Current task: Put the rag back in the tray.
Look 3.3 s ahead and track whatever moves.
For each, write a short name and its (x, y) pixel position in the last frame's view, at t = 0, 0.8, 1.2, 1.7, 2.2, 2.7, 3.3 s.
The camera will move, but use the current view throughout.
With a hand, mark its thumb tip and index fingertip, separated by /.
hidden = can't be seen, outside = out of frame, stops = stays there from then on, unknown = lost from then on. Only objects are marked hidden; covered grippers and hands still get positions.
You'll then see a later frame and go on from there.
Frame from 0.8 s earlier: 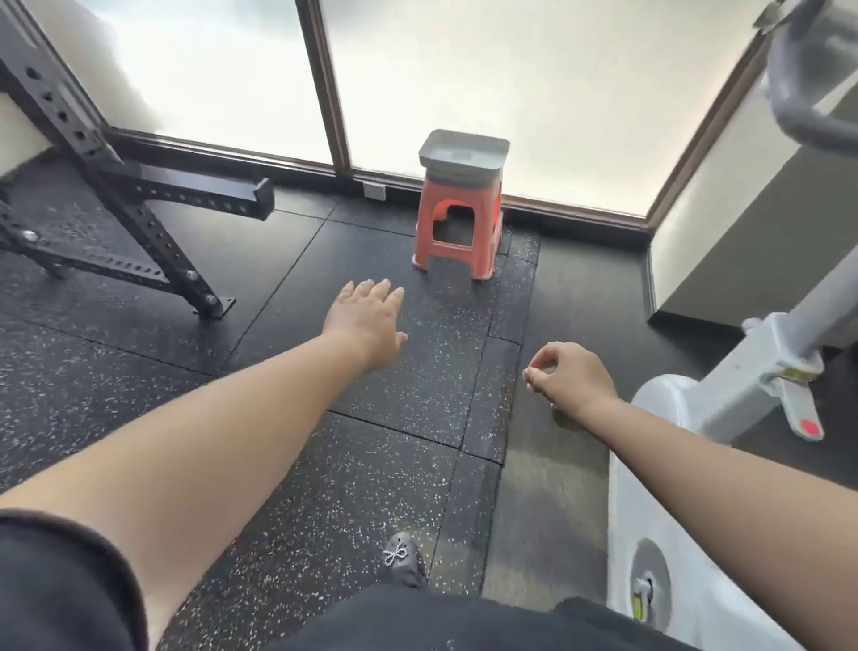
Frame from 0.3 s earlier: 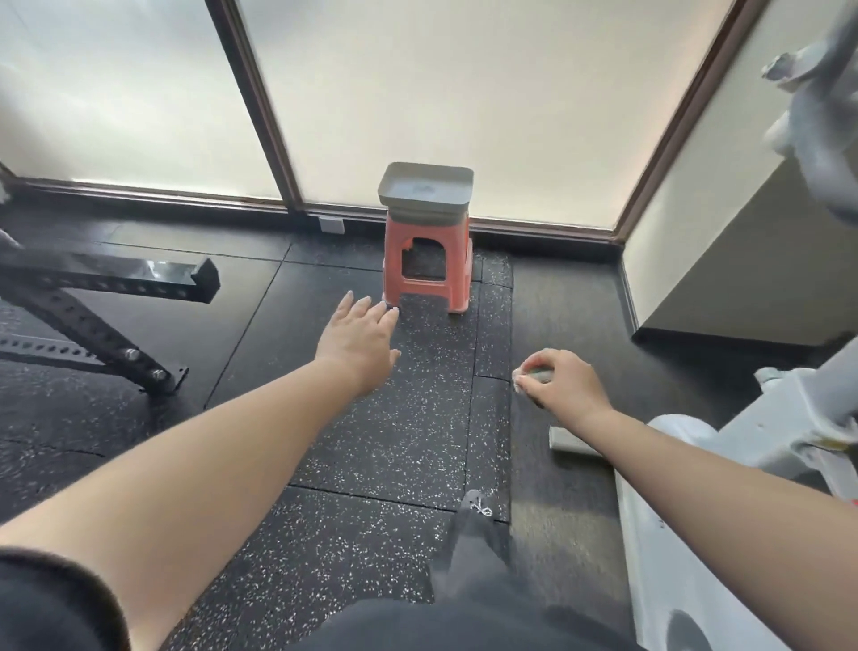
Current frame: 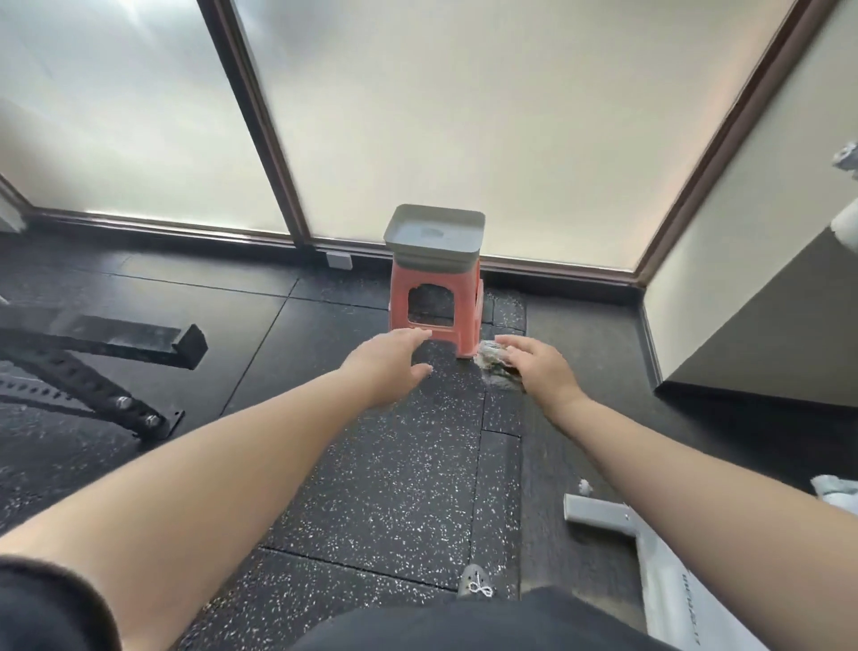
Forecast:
gray rag: (497, 364) (410, 206) (406, 188) (438, 154) (436, 176) (434, 210) (437, 228)
left hand: (429, 363)/(429, 326) (407, 218)/(414, 198) (380, 195)/(395, 190) (428, 157)/(423, 157) (433, 173)/(428, 176) (430, 219)/(427, 209) (423, 236)/(429, 233)
right hand: (510, 351)/(494, 343) (407, 194)/(416, 184) (430, 181)/(423, 169) (452, 143)/(462, 137) (441, 176)/(445, 171) (434, 218)/(439, 202) (435, 237)/(442, 219)

